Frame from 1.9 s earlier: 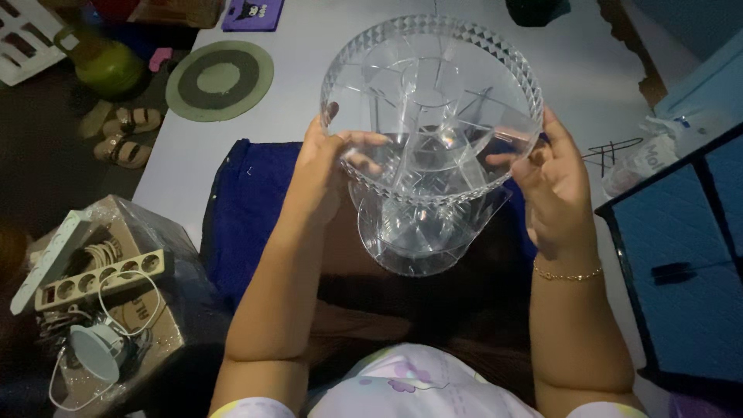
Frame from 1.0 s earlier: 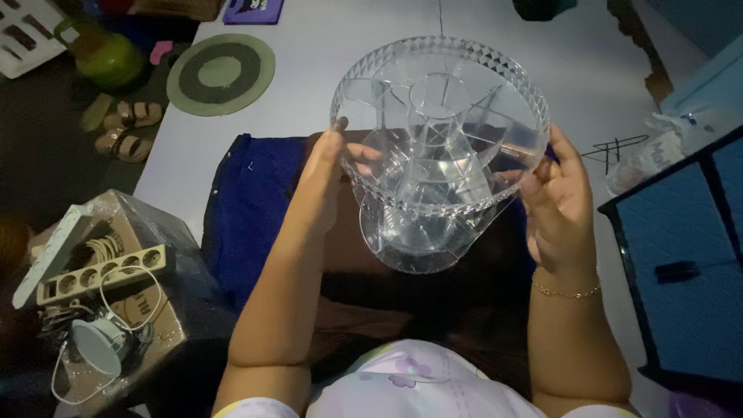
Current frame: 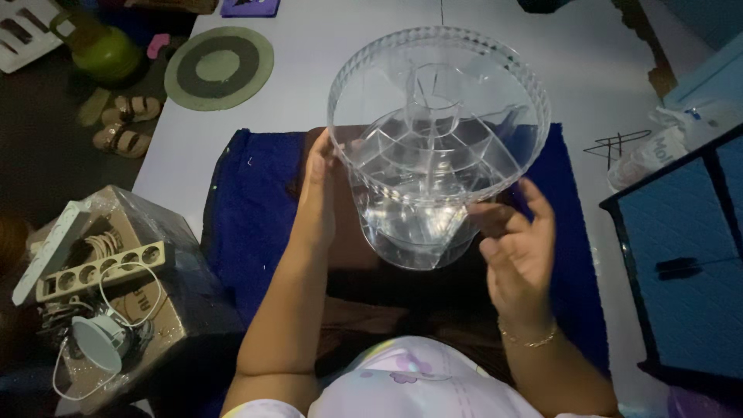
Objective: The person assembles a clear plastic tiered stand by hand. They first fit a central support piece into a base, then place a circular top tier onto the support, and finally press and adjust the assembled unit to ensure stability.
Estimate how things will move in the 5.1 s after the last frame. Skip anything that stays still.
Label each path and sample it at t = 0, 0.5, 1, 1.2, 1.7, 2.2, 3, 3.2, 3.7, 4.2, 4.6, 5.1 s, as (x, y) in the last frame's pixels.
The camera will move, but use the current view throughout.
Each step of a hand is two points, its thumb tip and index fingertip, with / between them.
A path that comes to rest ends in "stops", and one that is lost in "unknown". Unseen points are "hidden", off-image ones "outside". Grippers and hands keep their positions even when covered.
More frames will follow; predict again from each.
clear round top tier with faceted rim: (439, 114) (446, 116) (447, 119) (447, 120) (447, 128) (452, 134) (454, 144) (457, 145) (451, 145) (455, 131) (458, 131) (450, 131)
left hand: (316, 158)/(340, 125) (315, 171)/(303, 134) (414, 222)/(395, 172) (409, 221)/(408, 193) (412, 237)/(415, 177) (419, 245)/(422, 194) (425, 238)/(425, 181) (422, 243)/(425, 182) (431, 234)/(422, 184) (427, 252)/(424, 184) (425, 251)/(425, 187) (423, 250)/(420, 184)
right hand: (485, 241)/(521, 183) (455, 261)/(482, 217) (471, 223)/(512, 149) (474, 211)/(508, 172) (472, 221)/(513, 195) (460, 235)/(506, 206) (463, 247)/(507, 223) (465, 247)/(512, 226) (480, 250)/(521, 220) (468, 230)/(511, 207) (466, 232)/(512, 212) (466, 227)/(504, 196)

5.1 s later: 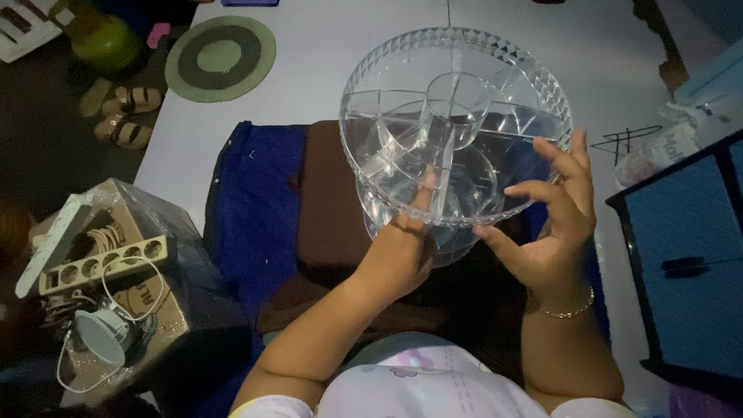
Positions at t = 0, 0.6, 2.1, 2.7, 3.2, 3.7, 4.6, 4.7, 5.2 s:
left hand: (426, 245)/(424, 179) (435, 240)/(424, 182) (416, 214)/(403, 206) (400, 211)/(402, 190) (391, 205)/(377, 142) (466, 222)/(482, 202) (441, 219)/(460, 205) (431, 219)/(449, 207) (391, 213)/(410, 198)
right hand: (472, 223)/(511, 192) (475, 222)/(515, 199) (515, 225)/(557, 166) (534, 177)/(569, 138) (500, 189)/(536, 167) (487, 198)/(564, 183) (475, 203)/(506, 222) (471, 206)/(499, 219) (448, 235)/(457, 225)

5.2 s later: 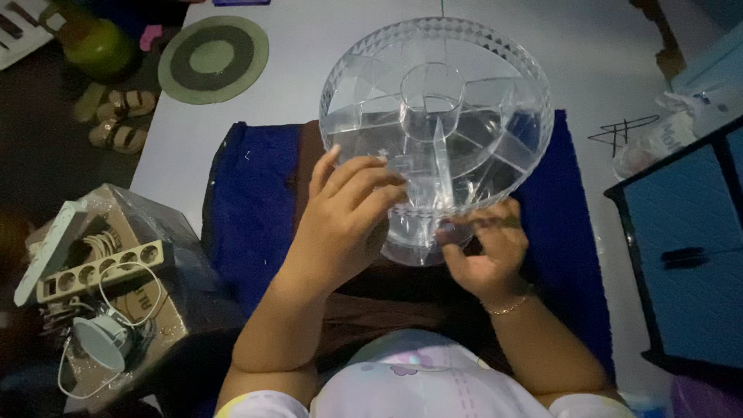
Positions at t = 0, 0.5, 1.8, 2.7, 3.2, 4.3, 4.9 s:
left hand: (385, 212)/(404, 196) (367, 217)/(398, 176) (469, 222)/(491, 197) (471, 218)/(494, 192) (472, 218)/(490, 194) (444, 205)/(472, 196) (441, 235)/(419, 198)
right hand: (444, 233)/(453, 223) (527, 191)/(544, 195) (495, 189)/(494, 186) (491, 188)/(492, 181) (486, 190)/(485, 188) (477, 197)/(479, 189) (435, 222)/(468, 211)

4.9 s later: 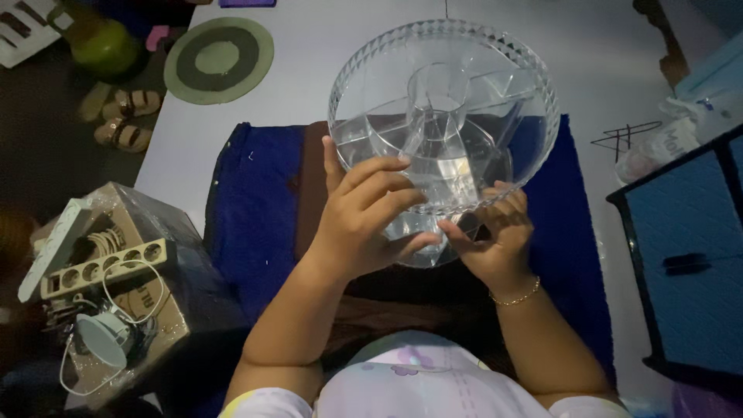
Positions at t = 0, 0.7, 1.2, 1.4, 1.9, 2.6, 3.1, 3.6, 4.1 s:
left hand: (443, 237)/(422, 200) (421, 223)/(387, 184) (383, 199)/(369, 143) (391, 203)/(365, 134) (426, 216)/(398, 148) (451, 212)/(465, 195) (456, 215)/(470, 201) stops
right hand: (438, 224)/(471, 214) (438, 230)/(455, 220) (488, 205)/(522, 203) (479, 209)/(508, 202) (480, 205)/(498, 205) (488, 202)/(500, 207) (489, 205)/(500, 209) (486, 208)/(501, 221) (485, 205)/(500, 220)

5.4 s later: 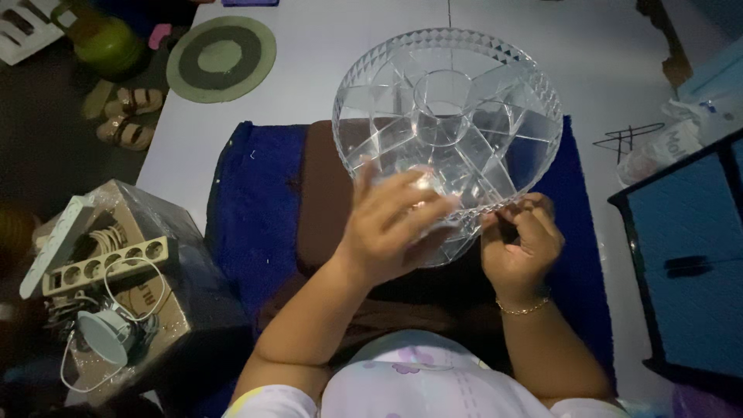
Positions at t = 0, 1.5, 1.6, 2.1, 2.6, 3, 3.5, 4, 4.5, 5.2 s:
left hand: (452, 229)/(450, 201) (357, 177)/(321, 106) (373, 194)/(324, 108) (415, 223)/(376, 152) (412, 222)/(372, 164) (391, 207)/(355, 135) (418, 163)/(397, 88) (414, 168)/(403, 101) (401, 156)/(389, 98) (429, 225)/(350, 189)
right hand: (485, 207)/(500, 218) (535, 212)/(547, 185) (558, 191)/(578, 167) (527, 180)/(571, 160) (522, 176)/(563, 147) (534, 191)/(556, 157) (525, 159)/(514, 115) (528, 165)/(514, 123) (551, 219)/(534, 132) (560, 165)/(556, 130)

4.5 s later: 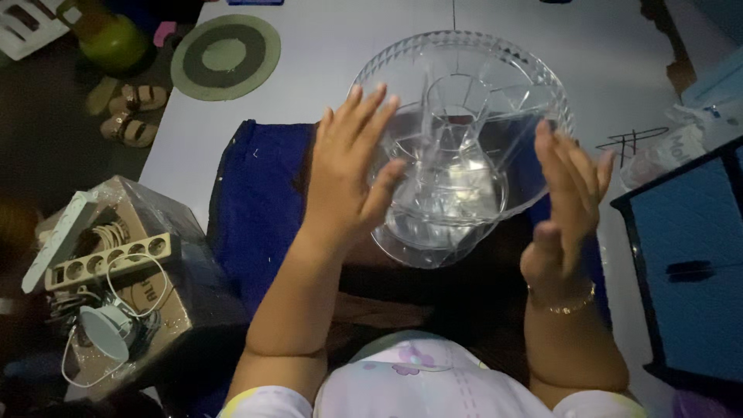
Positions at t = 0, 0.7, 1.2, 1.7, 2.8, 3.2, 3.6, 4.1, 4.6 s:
clear round top tier with faceted rim: (460, 125) (454, 126) (444, 126) (453, 124) stops
left hand: (404, 158)/(393, 99) (432, 227)/(352, 190) (408, 209)/(422, 187) (449, 240)/(413, 219) (466, 227)/(473, 212) (448, 225)/(443, 214) (402, 204)/(340, 159) (383, 203)/(346, 148) (383, 194)/(331, 130)
right hand: (554, 222)/(538, 135) (564, 167)/(560, 132) (510, 188)/(544, 141) (521, 170)/(560, 140) (523, 178)/(527, 172) (510, 181)/(524, 176) (522, 179)/(576, 148) (513, 184)/(567, 150) (499, 201)/(555, 172)

